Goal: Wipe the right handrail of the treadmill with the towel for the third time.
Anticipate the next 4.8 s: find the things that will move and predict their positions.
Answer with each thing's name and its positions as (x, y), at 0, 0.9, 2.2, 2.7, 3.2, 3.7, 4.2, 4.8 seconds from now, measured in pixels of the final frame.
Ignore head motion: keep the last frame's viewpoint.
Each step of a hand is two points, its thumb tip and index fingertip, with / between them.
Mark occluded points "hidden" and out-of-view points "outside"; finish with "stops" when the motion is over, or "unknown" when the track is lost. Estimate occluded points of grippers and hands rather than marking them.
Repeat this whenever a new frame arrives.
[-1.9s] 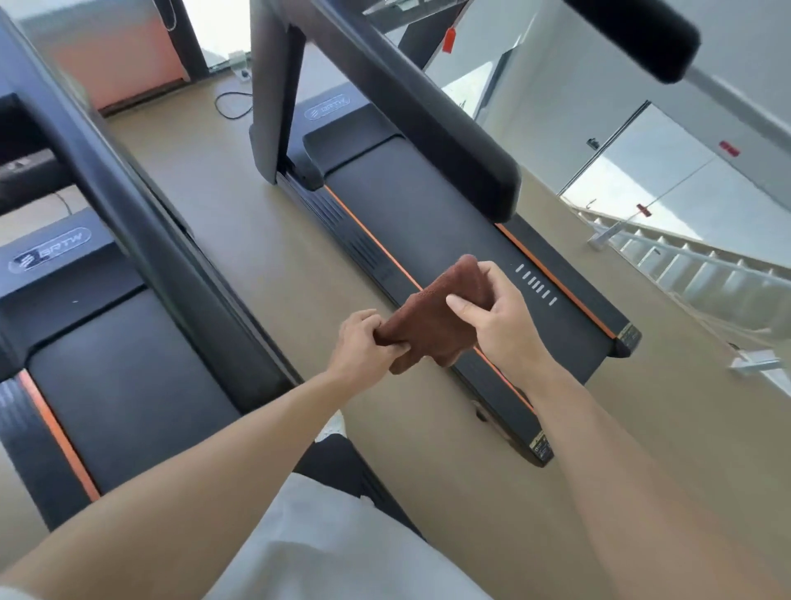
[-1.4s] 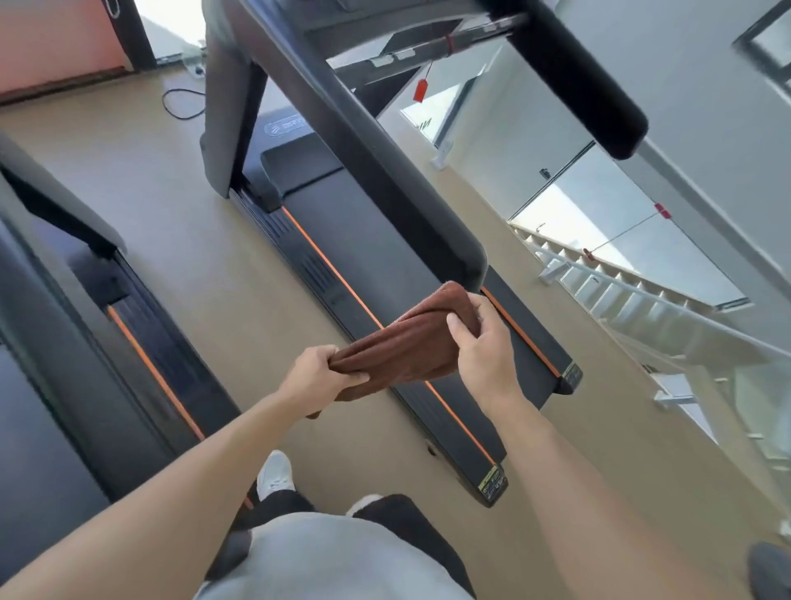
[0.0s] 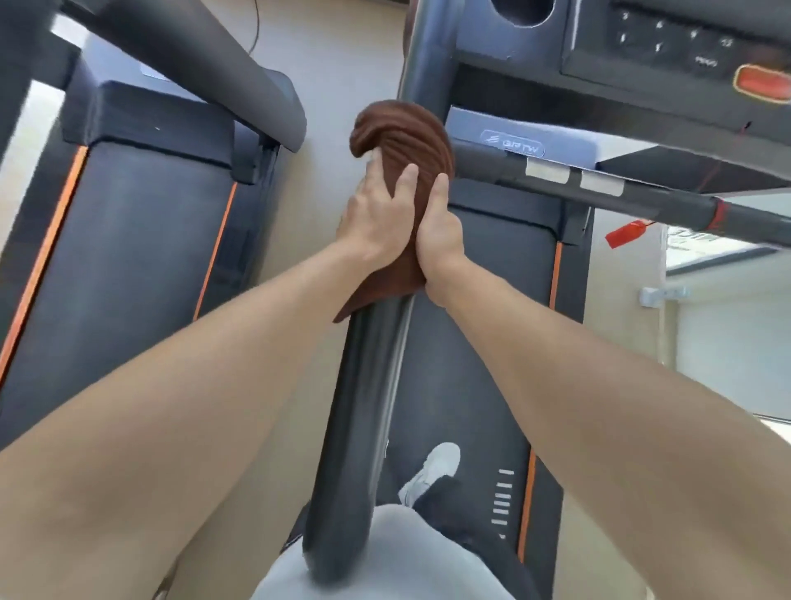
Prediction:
brown towel: (403, 198) (373, 488) (406, 236) (398, 290) (355, 527) (385, 504) (461, 191) (510, 14)
left hand: (407, 161)/(376, 144) (358, 508)/(303, 470) (415, 121)/(385, 94) (383, 230)/(369, 235) (312, 532)/(313, 496) (340, 470)/(309, 435) (417, 135)/(377, 150) outside
right hand: (437, 171)/(417, 195) (377, 439)/(390, 381) (437, 169)/(410, 191) (432, 215)/(403, 232) (375, 497)/(355, 516) (398, 477)/(399, 478) (495, 110)/(483, 126) outside

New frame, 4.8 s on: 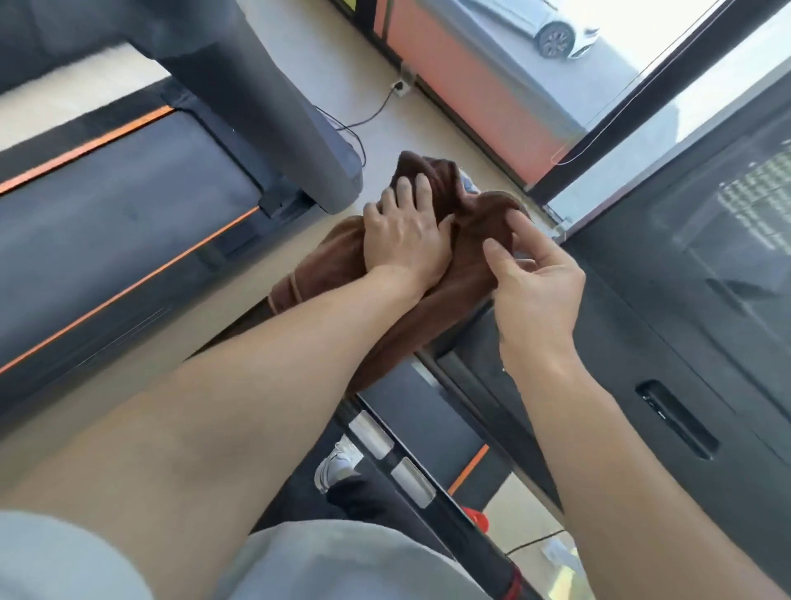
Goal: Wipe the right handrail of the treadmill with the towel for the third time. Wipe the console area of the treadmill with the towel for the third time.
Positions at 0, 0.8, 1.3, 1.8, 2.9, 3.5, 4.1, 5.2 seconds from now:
brown towel: (426, 278) (422, 248) (411, 258) (367, 262) (424, 265) stops
left hand: (447, 216)/(413, 178) (378, 244)/(352, 202) (325, 203)/(319, 183) (262, 196)/(283, 201) (398, 258)/(399, 215) (401, 265)/(402, 224) (405, 270)/(401, 224) (396, 257)/(400, 204)
right hand: (487, 242)/(509, 210) (405, 212)/(440, 178) (356, 219)/(372, 199) (301, 263)/(312, 260) (429, 289)/(436, 300) (436, 294)/(449, 308) (427, 303)/(430, 265) (435, 293)/(423, 271)

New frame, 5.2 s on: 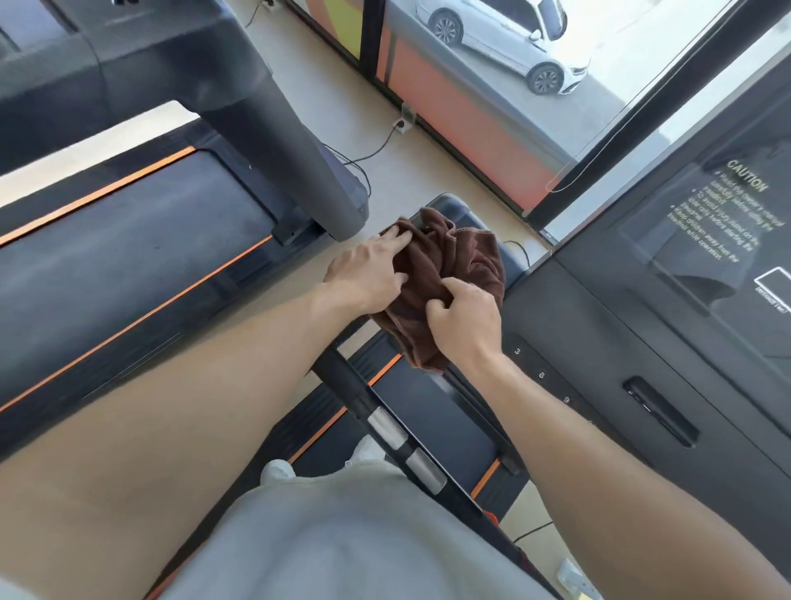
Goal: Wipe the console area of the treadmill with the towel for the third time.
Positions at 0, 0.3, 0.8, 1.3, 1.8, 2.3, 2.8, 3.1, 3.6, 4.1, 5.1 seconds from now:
brown towel: (433, 282) (407, 273) (311, 334) (335, 325) (350, 390) (296, 470) (391, 417) (351, 432) (342, 405) (430, 487) (378, 442)
left hand: (406, 272)/(409, 227) (353, 290)/(352, 269) (250, 365)/(243, 354) (337, 326)/(314, 287) (350, 405)/(350, 368) (310, 403)/(318, 406) (377, 325)/(312, 258) (335, 460)/(309, 427) (325, 485)/(310, 452) (368, 435)/(377, 422) (349, 452)/(359, 398)
right hand: (441, 302)/(430, 284) (379, 313)/(385, 271) (279, 355)/(271, 336) (342, 351)/(357, 341) (374, 421)/(378, 384) (303, 473)/(308, 477) (449, 421)/(475, 386) (362, 426)/(378, 369) (312, 380)/(344, 348) (418, 498)/(438, 467) (358, 436)/(362, 423)

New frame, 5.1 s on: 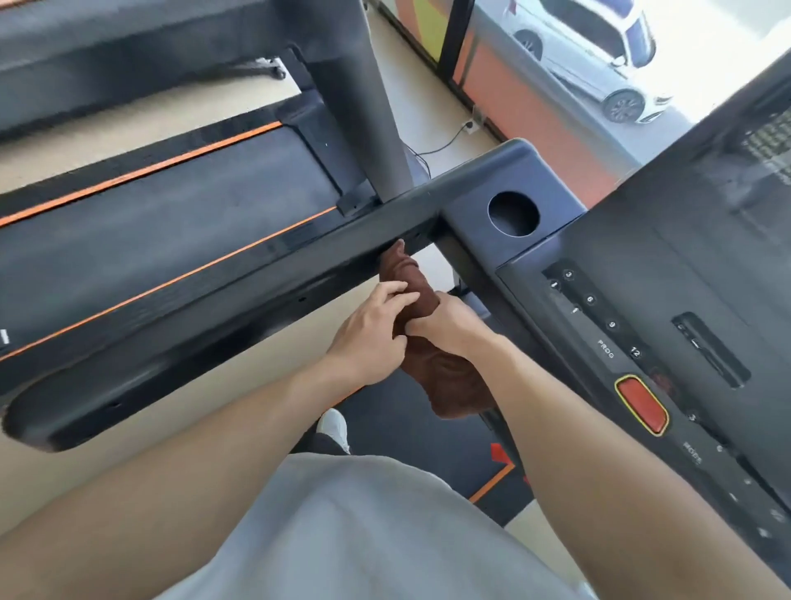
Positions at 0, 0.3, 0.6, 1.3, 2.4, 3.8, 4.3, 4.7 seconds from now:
brown towel: (426, 336) (453, 368) (472, 395) (469, 393) (413, 313) (472, 399) (432, 338) (401, 298)
left hand: (400, 336)/(415, 293) (425, 397)/(447, 333) (458, 437)/(473, 369) (428, 454)/(464, 388) (379, 311)/(386, 264) (439, 422)/(426, 390) (404, 332)/(403, 309) (356, 317)/(357, 292)
right hand: (409, 329)/(413, 321) (431, 360)/(439, 360) (454, 396)/(459, 392) (469, 393)/(479, 368) (383, 291)/(384, 283) (480, 410)/(489, 378) (421, 332)/(439, 317) (390, 289)/(404, 270)

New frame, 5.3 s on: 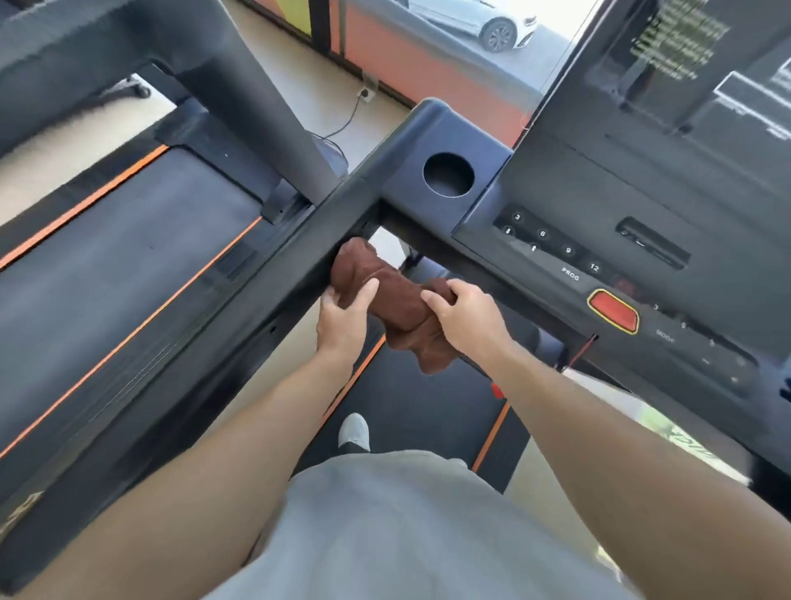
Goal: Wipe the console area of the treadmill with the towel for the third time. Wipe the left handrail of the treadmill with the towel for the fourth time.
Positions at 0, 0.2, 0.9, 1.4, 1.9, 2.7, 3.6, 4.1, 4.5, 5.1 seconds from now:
brown towel: (395, 303) (396, 305) (622, 477) (646, 474) (622, 453) (638, 464) (614, 449) (576, 438) (627, 469) (614, 456)
left hand: (375, 282)/(344, 283) (384, 270)/(364, 278) (583, 423)/(582, 411) (568, 395)/(553, 372) (548, 384)/(556, 380) (544, 384)/(560, 369) (548, 383)/(564, 354) (544, 385)/(562, 348) (549, 376)/(562, 368) (555, 377)/(563, 369)
right hand: (424, 291)/(432, 305) (428, 318)/(420, 291) (684, 517)/(703, 484) (675, 508)/(706, 451) (548, 432)/(572, 415) (578, 437)/(588, 411) (550, 431)/(569, 406) (560, 374)/(564, 385) (619, 489)/(631, 461) (577, 453)/(595, 427)

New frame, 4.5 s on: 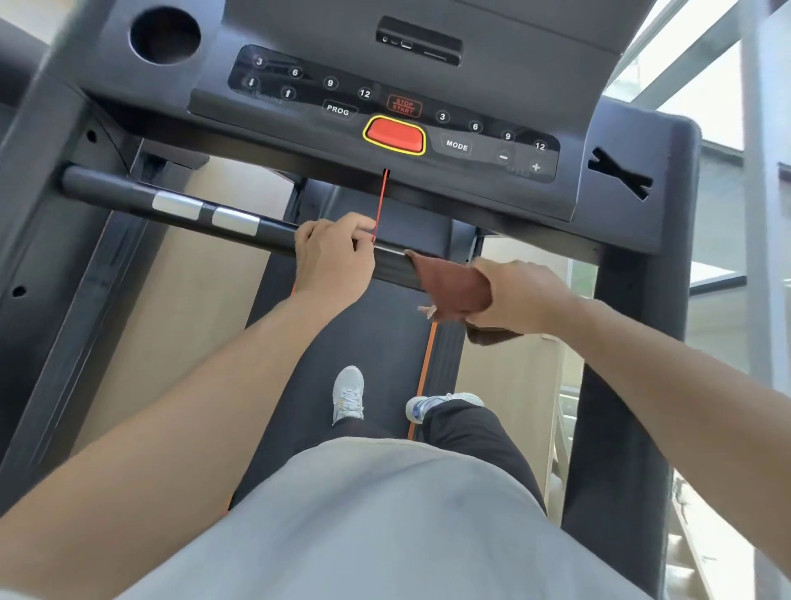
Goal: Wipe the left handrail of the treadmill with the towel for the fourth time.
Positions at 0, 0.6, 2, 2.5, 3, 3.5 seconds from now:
brown towel: (467, 294) (452, 287) (554, 314) (589, 311) (575, 457) outside
left hand: (354, 231)/(372, 218) (362, 230)/(373, 219) (529, 268)/(452, 294) (557, 318)/(549, 317) (577, 448)/(674, 481) outside
right hand: (458, 315)/(475, 286) (417, 297)/(431, 267) (540, 347)/(573, 306) (583, 380)/(622, 352) (647, 466)/(637, 401) outside

